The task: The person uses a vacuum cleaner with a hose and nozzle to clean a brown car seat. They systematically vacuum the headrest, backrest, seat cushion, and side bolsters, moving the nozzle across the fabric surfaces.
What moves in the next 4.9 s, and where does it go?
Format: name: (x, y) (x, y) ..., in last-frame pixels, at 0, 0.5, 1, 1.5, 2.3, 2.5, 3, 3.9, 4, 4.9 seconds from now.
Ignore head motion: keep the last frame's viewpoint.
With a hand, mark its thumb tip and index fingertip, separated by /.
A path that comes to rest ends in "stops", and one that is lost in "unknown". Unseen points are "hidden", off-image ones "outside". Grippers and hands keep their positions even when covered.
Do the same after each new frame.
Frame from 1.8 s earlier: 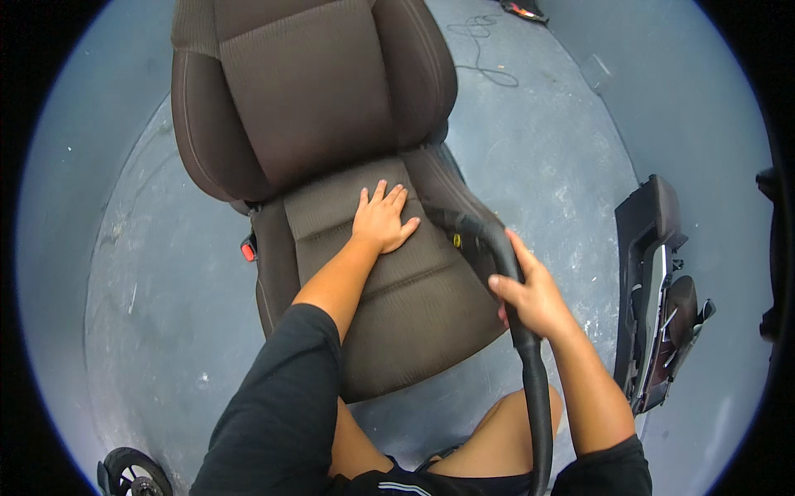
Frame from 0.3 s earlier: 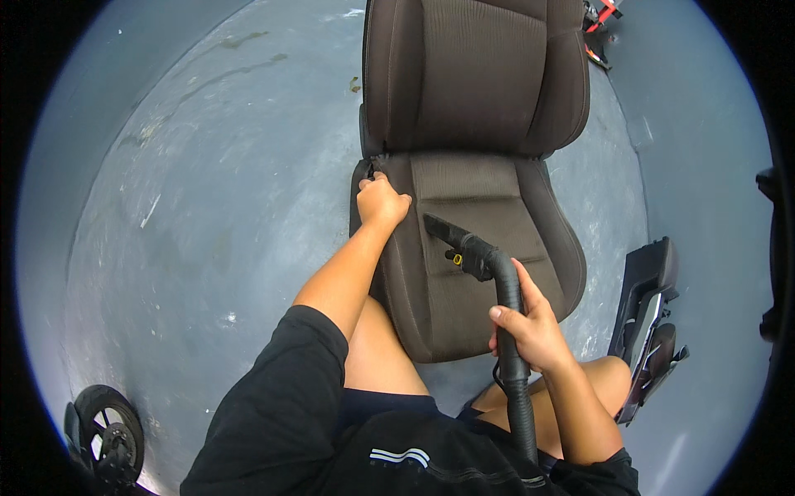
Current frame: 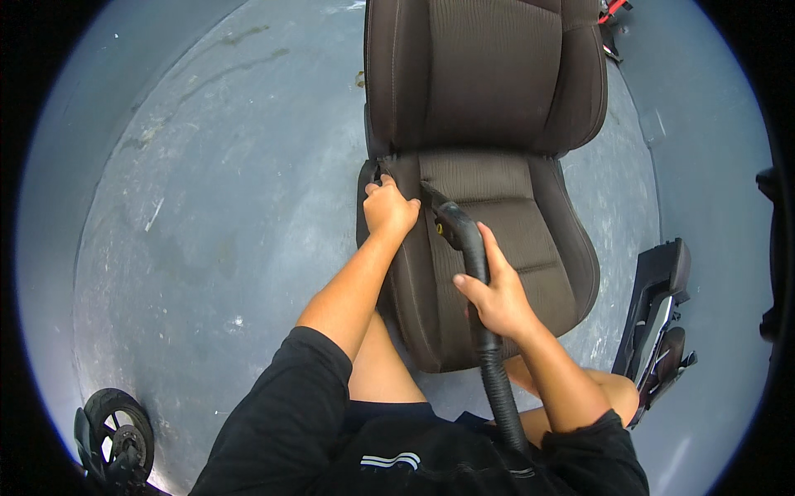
black vacuum hose with crevice nozzle: (470, 236) (484, 200) (500, 201) (478, 221) (437, 206) (413, 176) (379, 172) (532, 203) (523, 178) (471, 184)
left hand: (413, 204)/(380, 176) (414, 203)/(379, 178) (414, 203)/(380, 175) (419, 204)/(383, 177) (418, 198)/(371, 184) (420, 200)/(377, 191) (414, 200)/(382, 191) (418, 201)/(377, 196) (415, 201)/(375, 195) (432, 34)/outside
right hand: (463, 279)/(484, 226) (476, 235)/(490, 193) (492, 226)/(500, 187) (477, 274)/(479, 211) (446, 254)/(451, 182) (427, 211)/(420, 153) (380, 196)/(381, 146) (519, 237)/(518, 198) (521, 229)/(518, 181) (449, 222)/(470, 186)

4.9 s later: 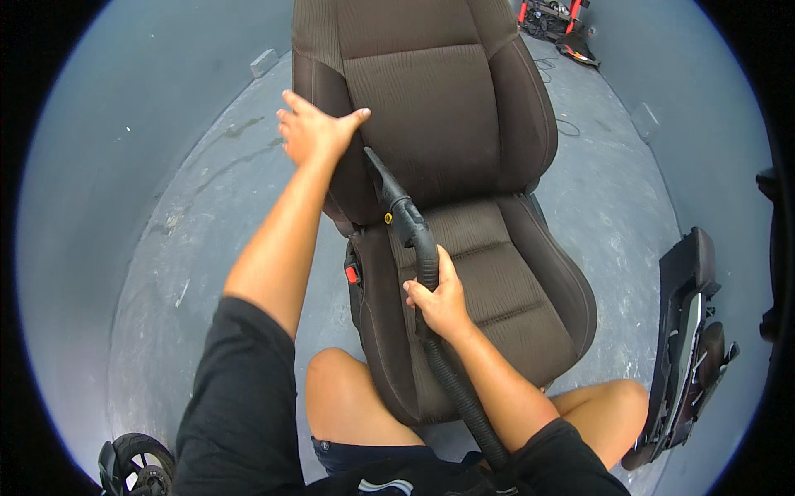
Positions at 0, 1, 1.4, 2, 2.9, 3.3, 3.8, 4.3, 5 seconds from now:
black vacuum hose with crevice nozzle: (424, 244) (435, 256) (410, 138) (443, 295) (435, 198) (453, 289) (443, 286) (560, 149) (531, 204)
left hand: (358, 115)/(279, 97) (338, 125)/(288, 94) (340, 122)/(291, 93) (338, 121)/(288, 92) (335, 156)/(283, 125) (336, 157)/(305, 126) (337, 155)/(304, 124) (369, 187)/(356, 147) (497, 317)/(475, 275)
right hand: (406, 284)/(426, 247) (435, 293)/(448, 265) (401, 185)/(413, 167) (443, 322)/(454, 301) (419, 240)/(426, 219) (446, 312)/(456, 300) (431, 318)/(447, 305) (543, 179)/(559, 172) (524, 223)/(541, 215)

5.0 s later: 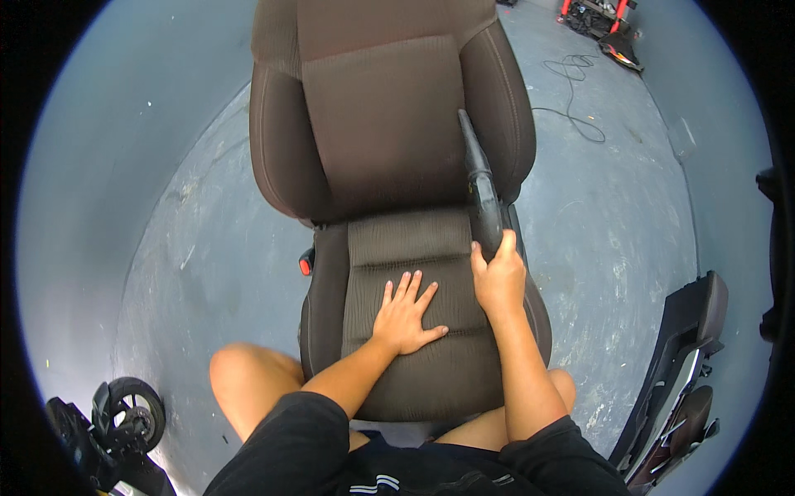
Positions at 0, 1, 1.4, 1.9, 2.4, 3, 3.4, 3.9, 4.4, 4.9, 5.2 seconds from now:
black vacuum hose with crevice nozzle: (489, 221) (531, 205) (499, 205) (500, 229) (502, 194) (474, 305) (539, 368) (566, 392) (539, 336) (435, 328) (462, 372)
left hand: (443, 331)/(431, 284) (444, 166)/(454, 130) (452, 167)/(455, 130) (448, 171)/(454, 132) (448, 171)/(456, 133) (447, 197)/(446, 168) (487, 251)/(476, 240) (497, 348)/(492, 309) (474, 378)/(476, 334) (466, 385)/(475, 345) (294, 421)/(303, 405)
right hand: (476, 242)/(501, 235) (501, 246)/(518, 222) (478, 236)/(496, 224) (475, 261)/(488, 245) (481, 220)/(490, 214) (453, 329)/(488, 303) (523, 405)/(545, 372) (551, 448)/(576, 411) (534, 383)/(559, 342) (427, 391)/(454, 345) (455, 422)/(472, 388)

